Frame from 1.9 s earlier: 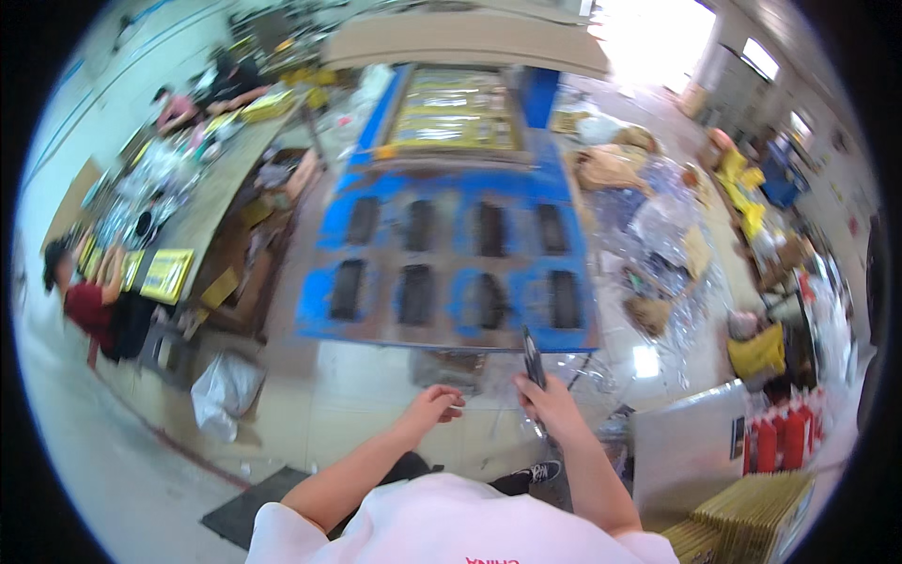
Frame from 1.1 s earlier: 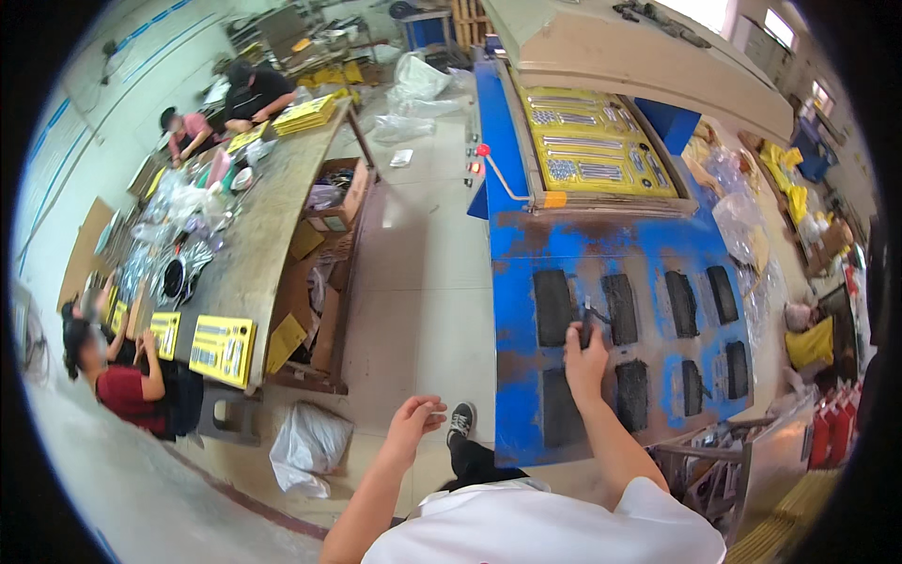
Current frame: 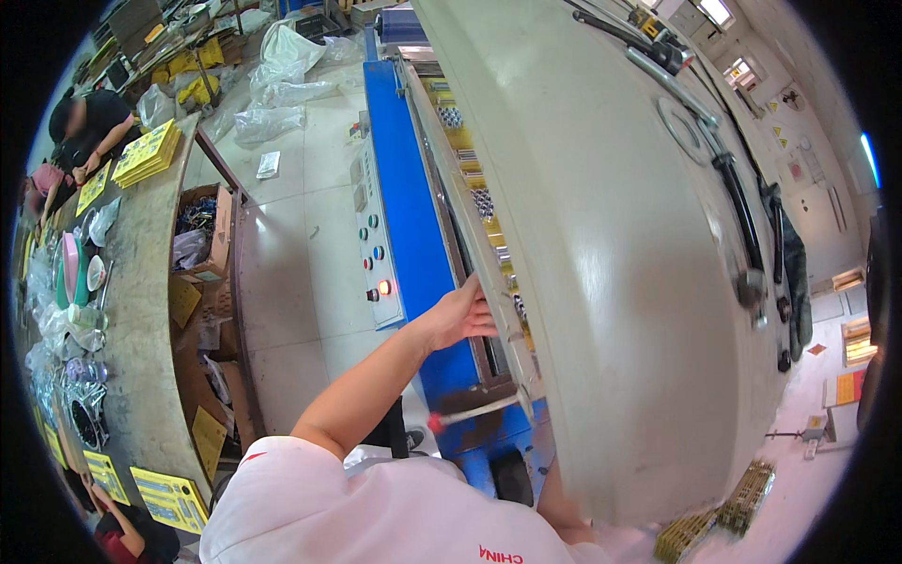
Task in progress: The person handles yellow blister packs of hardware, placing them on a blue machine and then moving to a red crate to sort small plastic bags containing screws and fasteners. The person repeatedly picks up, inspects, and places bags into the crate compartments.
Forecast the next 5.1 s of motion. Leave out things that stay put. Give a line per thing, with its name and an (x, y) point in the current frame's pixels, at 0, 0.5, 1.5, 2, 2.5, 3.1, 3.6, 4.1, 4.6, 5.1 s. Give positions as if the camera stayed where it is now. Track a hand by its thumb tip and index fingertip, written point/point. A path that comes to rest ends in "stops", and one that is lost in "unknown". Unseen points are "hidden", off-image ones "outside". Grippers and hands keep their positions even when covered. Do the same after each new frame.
black utility knife: hidden hidden (619, 545) (597, 563) (660, 351) (674, 358) (614, 331) (540, 385) (570, 348) (623, 335)
sealed sheet of yellow long-bolt packs: (482, 211) (485, 303) (582, 421) (594, 461) (580, 460) (592, 458) (586, 444) stops
clamp frame lever with red knob: (435, 423) (435, 423) (435, 423) (435, 423) (435, 423) (435, 423) (439, 376) (415, 327) (410, 321) (405, 316)
left hand: (477, 267)/(501, 297) (476, 222)/(488, 227) (522, 474)/(527, 471) (522, 514)/(516, 515) (502, 404)/(498, 409) (506, 412)/(501, 415) (412, 327)/(420, 312) (429, 288)/(419, 290) (374, 271)/(360, 260) (396, 273)/(389, 254)
right hand: (608, 375)/(607, 374) (604, 409)/(607, 406) (602, 536)/(607, 540) (591, 555)/(591, 559) (651, 357)/(654, 361) (659, 364)/(658, 365) (617, 339)/(620, 327) (553, 394)/(557, 378) (588, 356)/(587, 342) (617, 346)/(616, 343)

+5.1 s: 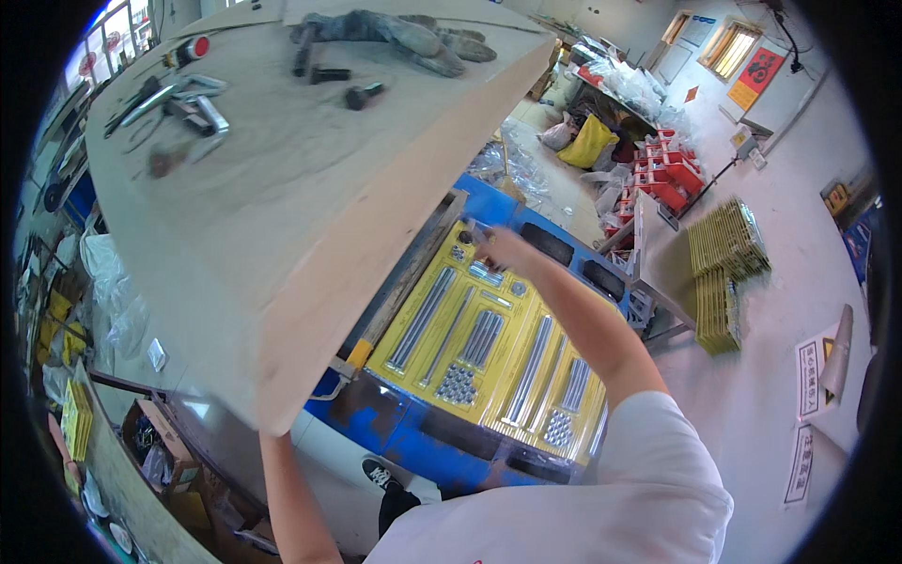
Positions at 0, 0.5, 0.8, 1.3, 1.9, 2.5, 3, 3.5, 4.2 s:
black utility knife: (478, 234) (374, 429) hidden hidden hidden hidden hidden hidden (504, 367)
clamp frame lever with red knob: (397, 529) outside stops
yellow card of nuts and washers: hidden hidden hidden (59, 400) (59, 400) (70, 404) (63, 395) (102, 285) (233, 158)
left hand: (257, 357)/(240, 348) (225, 343)/(221, 343) (228, 343)/(230, 337) (162, 359)/(169, 358) (73, 456)/(75, 456) (70, 441)/(74, 443) (57, 427)/(61, 428) (76, 306)/(81, 308) (183, 134)/(188, 140)
right hand: (480, 246)/(480, 245) (415, 424)/(408, 396) (428, 413)/(421, 393) (230, 369)/(229, 368) (85, 351)/(90, 352) (78, 374)/(82, 373) (74, 364)/(78, 365) (125, 263)/(133, 266) (283, 158)/(298, 163)

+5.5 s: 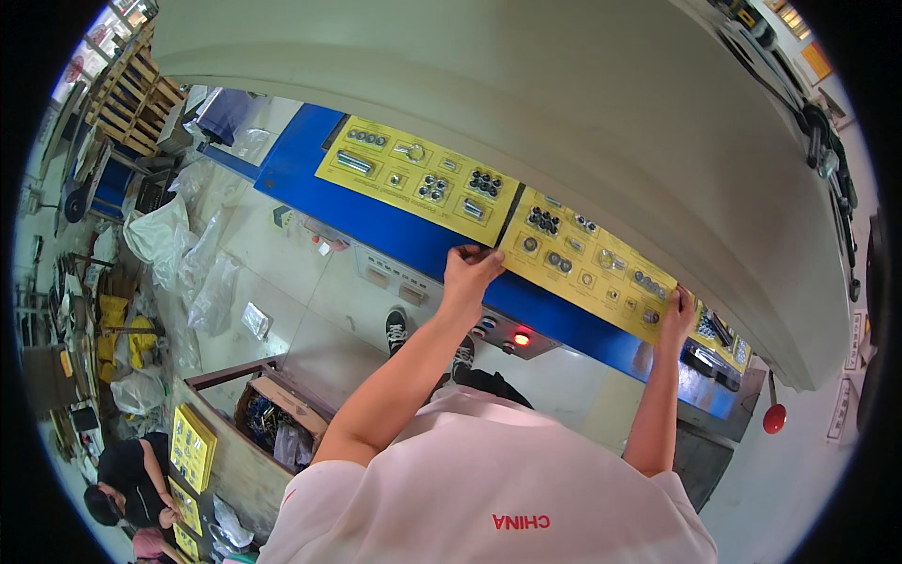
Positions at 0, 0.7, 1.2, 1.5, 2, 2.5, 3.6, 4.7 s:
yellow card of nuts and washers: (592, 264) (573, 244) (578, 239) (574, 230) (617, 208) (630, 196) hidden hidden
yellow card of nuts and washers: (417, 176) (417, 176) (417, 176) (391, 170) (459, 141) (469, 129) hidden hidden
yellow card of nuts and washers: (192, 447) (192, 447) (192, 447) (192, 447) (192, 447) (192, 447) (197, 433) (207, 385)
left hand: (499, 250)/(481, 246) (484, 238)/(485, 249) (370, 199)/(348, 197) (320, 186)/(306, 171) (397, 143)/(387, 133) (417, 129)/(411, 117) (205, 468)/(207, 467) (194, 410)/(197, 404)
right hand: (677, 290)/(677, 284) (661, 273)/(666, 266) (653, 314)/(656, 306) (635, 322)/(639, 316) (648, 278)/(653, 273) (658, 263)/(662, 258) (211, 397)/(214, 391) (247, 343)/(251, 337)

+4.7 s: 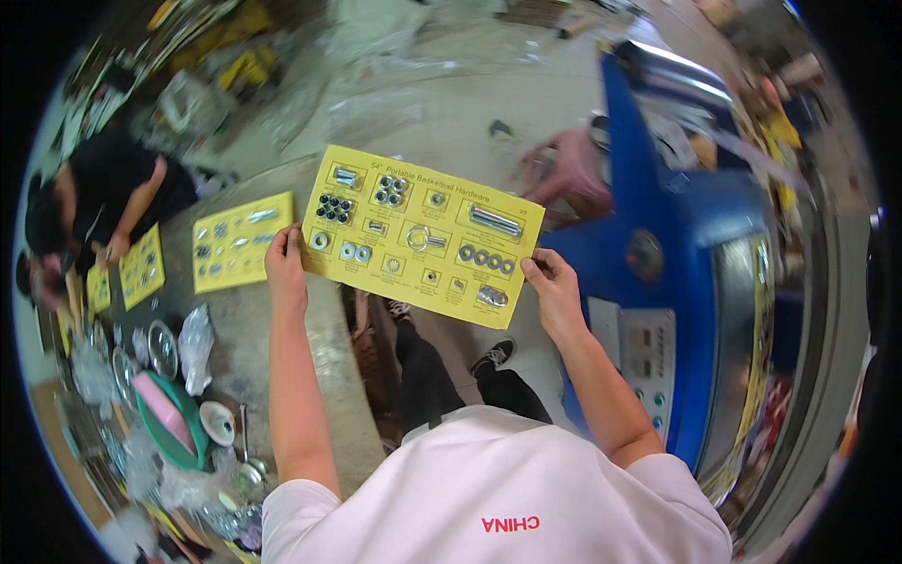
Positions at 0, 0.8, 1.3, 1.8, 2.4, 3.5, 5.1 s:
yellow card of nuts and washers: (420, 235) (749, 364) (744, 354) (743, 398) (721, 445) (715, 421) (719, 409)
left hand: (293, 217)/(302, 212) (745, 294)/(739, 296) (752, 285)/(746, 284) (760, 339)/(754, 335) (727, 411)/(722, 402) (711, 275)/(709, 255) (628, 366)/(627, 345)
right hand: (524, 249)/(522, 244) (751, 415)/(748, 411) (748, 405)/(747, 405) (743, 444)/(741, 443) (720, 481)/(720, 480) (698, 487)/(700, 485) (695, 415)/(695, 406)

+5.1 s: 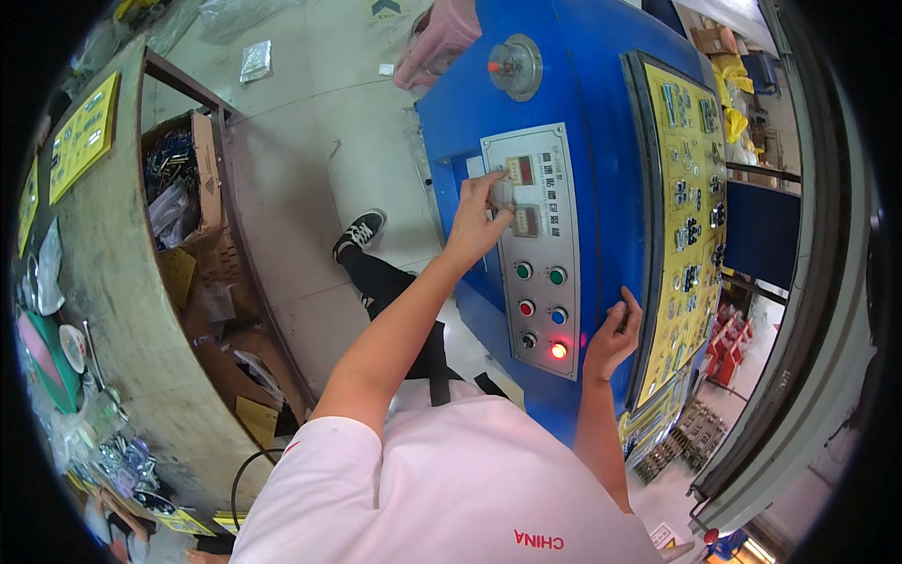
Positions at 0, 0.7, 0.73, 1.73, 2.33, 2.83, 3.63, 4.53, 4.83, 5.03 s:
black utility knife: (658, 473) (658, 473) (658, 473) (658, 473) (658, 473) (658, 473) (614, 493) (644, 474) (676, 446) (692, 432)
sealed sheet of yellow long-bolt packs: (657, 416) (657, 416) (657, 416) (657, 416) (624, 393) (620, 428) (629, 429) (620, 410) stops
left hand: (506, 207)/(501, 172) (512, 170)/(487, 163) (510, 172)/(485, 165) (568, 418)/(567, 403) (593, 364)/(588, 357) (571, 434)/(562, 434) (548, 505)/(549, 499) (601, 534)/(601, 531) (608, 553)/(604, 548) (578, 531)/(573, 526)
right hand: (624, 303)/(624, 288) (602, 290)/(603, 277) (602, 290)/(602, 277) (484, 504)/(486, 501) (592, 463)/(589, 457) (614, 465)/(609, 462) (608, 480)/(608, 477) (648, 461)/(647, 455) (679, 434)/(680, 429) (692, 420)/(694, 416)

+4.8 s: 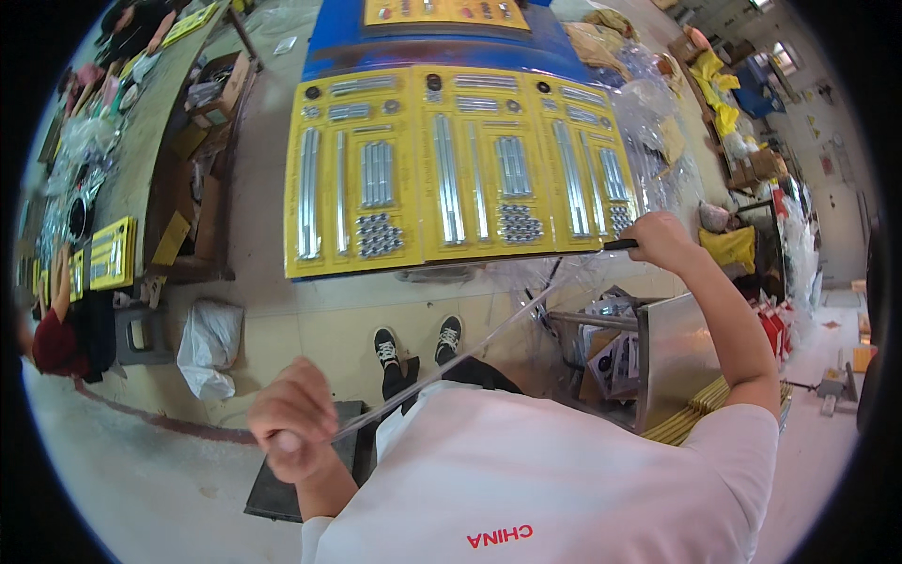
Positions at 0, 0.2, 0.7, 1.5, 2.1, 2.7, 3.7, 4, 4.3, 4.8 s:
black utility knife: (620, 244) (666, 244) (506, 172) (364, 97) (448, 91) (468, 89) (617, 110) (636, 115) (614, 115) (645, 163)
left hand: (299, 428)/(321, 427) (284, 309)/(287, 304) (279, 217)/(278, 217) (307, 85)/(308, 91) (300, 59)/(301, 64) (291, 47)/(294, 50) (413, 9)/outside (588, 89)/(573, 79) (600, 92)/(587, 93) (622, 92)/(612, 83)
right hand: (636, 255)/(632, 242) (671, 256)/(671, 247) (502, 180)/(499, 164) (375, 92)/(379, 89) (446, 97)/(448, 81) (478, 96)/(481, 84) (625, 119)/(627, 108) (636, 123)/(637, 112) (622, 119)/(619, 107) (644, 176)/(638, 163)

